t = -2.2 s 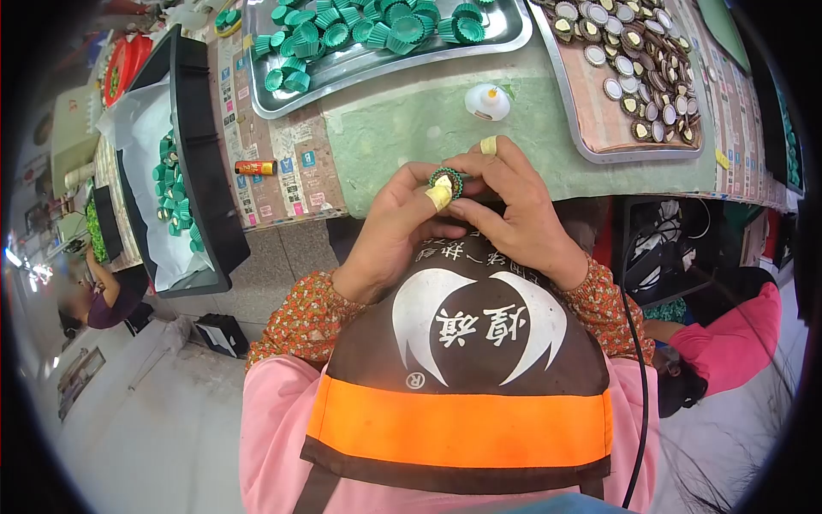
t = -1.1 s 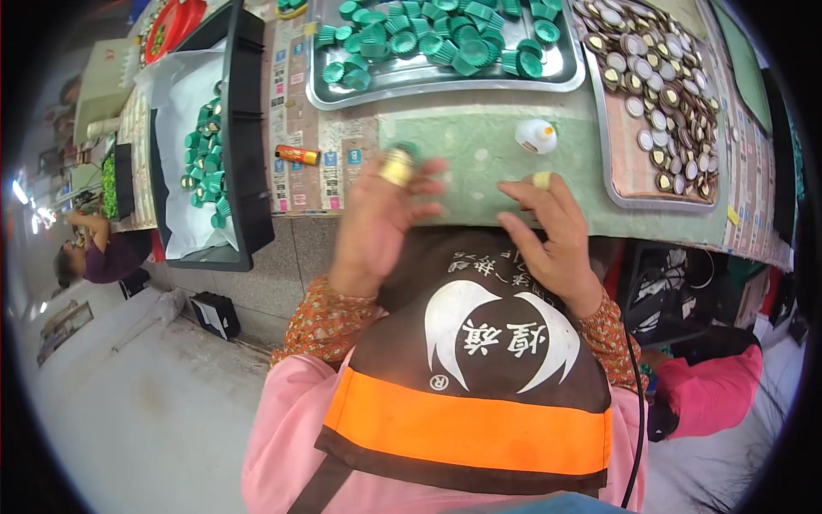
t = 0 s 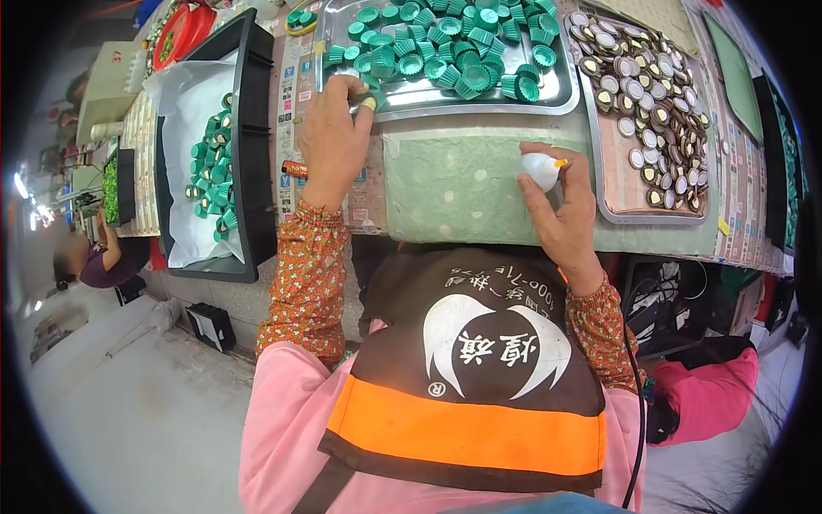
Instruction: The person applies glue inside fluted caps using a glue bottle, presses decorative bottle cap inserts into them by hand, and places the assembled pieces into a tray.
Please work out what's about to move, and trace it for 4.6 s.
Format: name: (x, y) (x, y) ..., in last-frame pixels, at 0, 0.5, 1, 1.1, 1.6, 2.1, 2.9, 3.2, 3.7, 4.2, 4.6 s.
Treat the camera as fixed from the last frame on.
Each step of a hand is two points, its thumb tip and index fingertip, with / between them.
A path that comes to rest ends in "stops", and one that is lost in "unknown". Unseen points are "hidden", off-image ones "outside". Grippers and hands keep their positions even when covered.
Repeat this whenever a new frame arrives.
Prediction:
white glue bottle with orange nozzle: (541, 170) (536, 189) (542, 192) (547, 194) (556, 253) (540, 263) (540, 254) (545, 254) (562, 174) (541, 157) (541, 157)
green fluted cap: (374, 99) (490, 184) (500, 198) (493, 198) (485, 210) (485, 218) (484, 221) (478, 211) (471, 203) (474, 204) (483, 200)
round brown decorative insert: (625, 126) (625, 126) (625, 126) (625, 126) (625, 126) (625, 126) (625, 126) (625, 126) (625, 126) (625, 126) (640, 156)
left hand: (365, 104)/(356, 90) (485, 184)/(485, 161) (494, 211)/(501, 179) (489, 209)/(500, 177) (477, 218)/(490, 180) (476, 223)/(494, 192) (477, 220)/(491, 210) (479, 232)/(475, 195) (474, 231)/(467, 187) (470, 216)/(473, 179) (476, 207)/(486, 176)
right hand: (524, 179)/(538, 151) (505, 201)/(529, 166) (524, 198)/(534, 176) (534, 197)/(545, 176) (546, 258)/(556, 231) (531, 262)/(546, 254) (535, 250)/(547, 243) (535, 250)/(547, 236) (547, 185)/(564, 153) (559, 172)/(580, 139) (645, 162)/(646, 148)

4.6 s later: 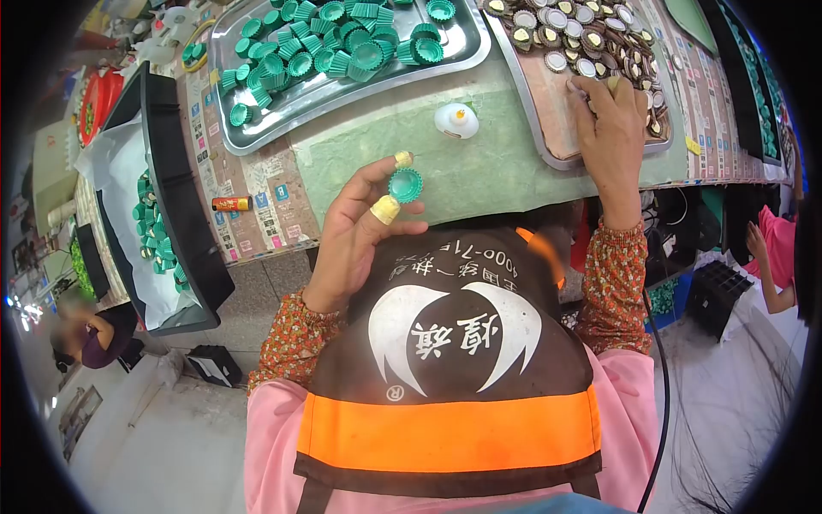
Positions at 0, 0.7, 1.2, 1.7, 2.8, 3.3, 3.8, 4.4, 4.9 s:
green fluted cap: (405, 185) (407, 188) (405, 191) (409, 195) (417, 215) (418, 219) (414, 213) (411, 205) (413, 215)
round brown decorative insert: (577, 90) (557, 123) (557, 123) (557, 124) (424, 218) (423, 219) (418, 213) (413, 206) (415, 214)
left hand: (392, 199)/(400, 159) (388, 198)/(401, 163) (386, 204)/(399, 166) (386, 203)/(408, 171) (395, 207)/(429, 194) (408, 214)/(435, 194) (416, 218)/(433, 195) (401, 213)/(420, 187) (412, 215)/(420, 200)
right hand: (584, 95)/(583, 80) (578, 133)/(572, 108) (572, 139)/(568, 109) (572, 137)/(567, 110) (449, 235)/(434, 201) (444, 235)/(429, 206) (443, 229)/(430, 202) (434, 227)/(428, 187) (435, 227)/(419, 196)

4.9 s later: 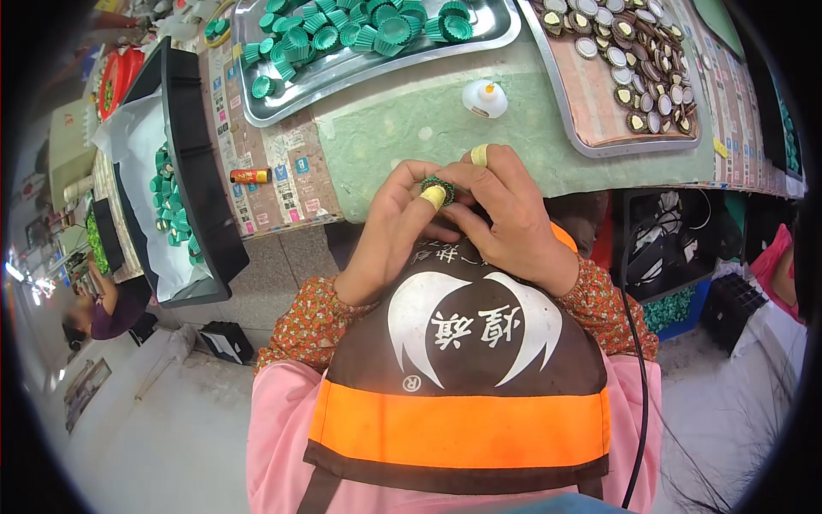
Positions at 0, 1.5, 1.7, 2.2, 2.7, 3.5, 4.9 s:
white glue bottle with orange nozzle: (484, 99) (484, 99) (484, 99) (484, 99) (484, 99) (484, 99) (485, 147)
green fluted cap: (437, 191) (436, 183) (436, 183) (433, 188) (430, 188) (161, 225) hidden
green fluted cap: (262, 86) (262, 86) (262, 86) (262, 86) (262, 86) (262, 86) (434, 158)
left hand: (436, 191)/(444, 177) (434, 187)/(435, 149) (433, 189)/(437, 168) (428, 188)/(429, 178) (397, 171)/(427, 173) (158, 228)/(163, 194) (422, 171)/(426, 137)
right hand: (459, 206)/(444, 171) (452, 205)/(450, 163) (452, 204)/(450, 165) (451, 206)/(445, 171) (447, 207)/(442, 170) (491, 169)/(488, 144) (440, 169)/(454, 134)

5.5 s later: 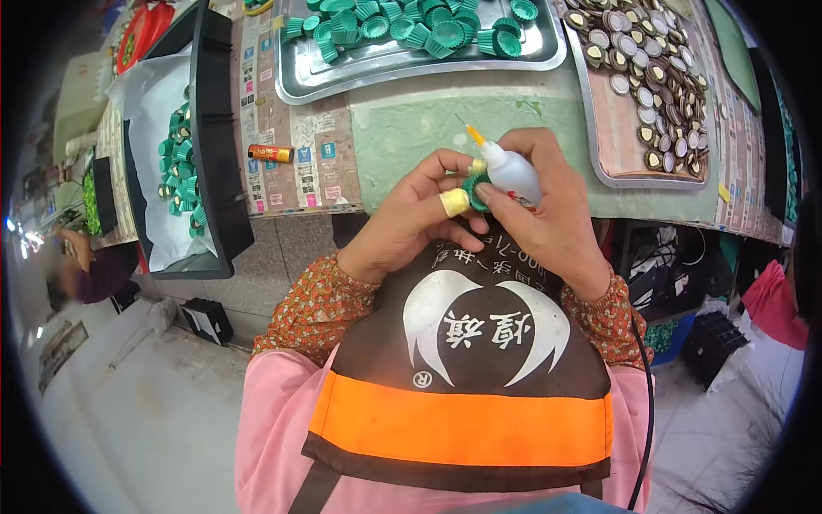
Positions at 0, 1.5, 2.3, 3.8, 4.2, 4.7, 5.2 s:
white glue bottle with orange nozzle: (511, 173) (528, 238) (531, 228) (518, 112) stops
green fluted cap: (478, 193) (474, 190) (469, 188) (446, 164) (468, 169) (471, 174) (476, 179)
round brown decorative insert: (646, 134) (646, 134) (646, 134) hidden (644, 133) (622, 141) (622, 144)
left hand: (461, 192)/(474, 167) (456, 181)/(486, 167) (457, 189)/(470, 174) (445, 182)/(436, 141) (466, 188)/(462, 142) (465, 183)/(469, 150) (461, 182)/(481, 159)
right hand: (492, 185)/(507, 156) (525, 241)/(533, 229) (528, 230)/(537, 221) (645, 132)/(651, 114) (642, 143)/(651, 127) (647, 157)/(644, 135) (629, 159)/(633, 134)

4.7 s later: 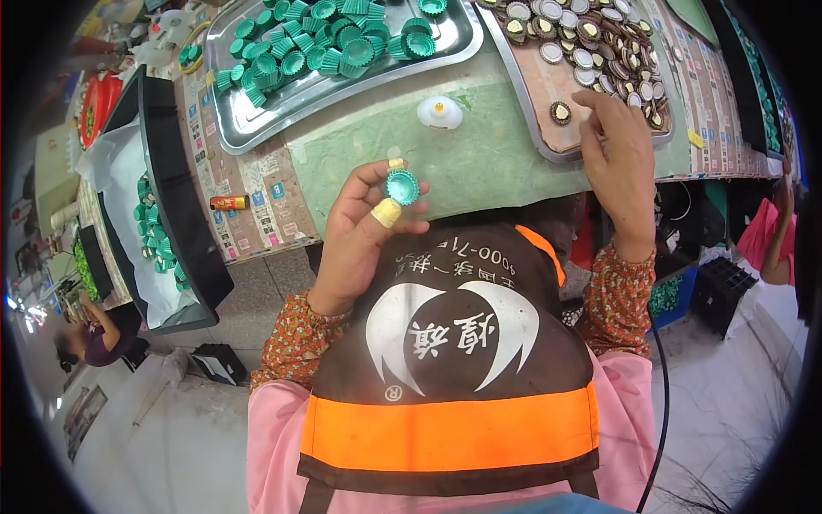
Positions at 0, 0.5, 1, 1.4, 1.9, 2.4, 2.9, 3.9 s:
green fluted cap: (402, 188) (408, 192) (415, 193) (414, 203) (415, 211) (419, 208) (409, 211) (414, 215)
round brown decorative insert: (560, 113) (561, 116) (482, 182) (420, 208) (423, 210) (421, 207) (410, 212) (414, 215)
left hand: (393, 200)/(398, 163) (388, 201)/(412, 170) (400, 205)/(413, 170) (404, 214)/(415, 176) (408, 221)/(418, 183) (411, 218)/(420, 186) (404, 214)/(411, 190) (414, 212)/(422, 200)
right hand: (592, 123)/(583, 100) (574, 129)/(572, 102) (497, 199)/(490, 159) (437, 225)/(424, 184) (437, 229)/(424, 189) (438, 223)/(425, 191) (427, 229)/(419, 192) (434, 229)/(417, 193)

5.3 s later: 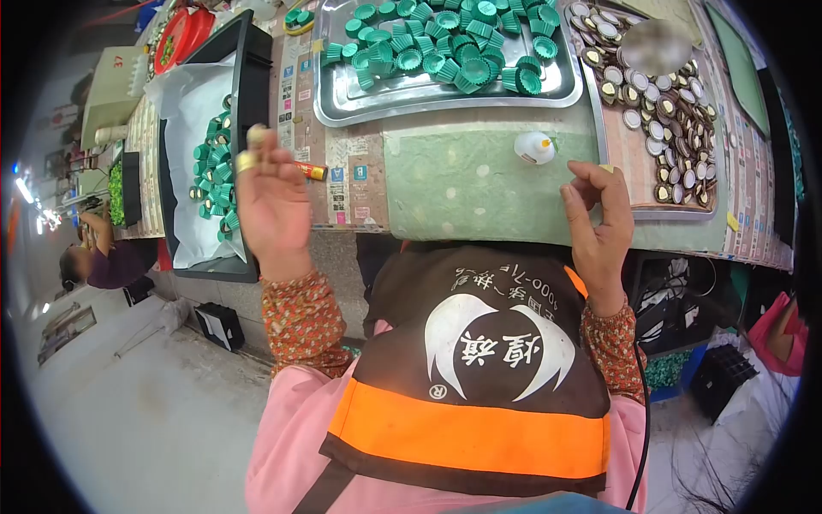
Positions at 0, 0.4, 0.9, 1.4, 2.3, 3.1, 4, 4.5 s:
white glue bottle with orange nozzle: (534, 148) (536, 148) (537, 164) (539, 183) (576, 216) hidden (683, 257) (662, 256)
green fluted cap: (333, 53) (354, 81) (409, 119) (484, 182) hidden hidden hidden hidden
left hand: (241, 166)/(259, 128) (368, 84)/(358, 63) (363, 72)/(349, 80) (498, 173)/(508, 146) (550, 235)/(545, 198) unknown
right hand: (564, 193)/(574, 166) (532, 172)/(552, 132) (527, 182)/(548, 150) (522, 207)/(544, 168) (572, 247)/(598, 228) (654, 255)/(678, 247) (660, 276)/(683, 260) (652, 285)/(676, 268)

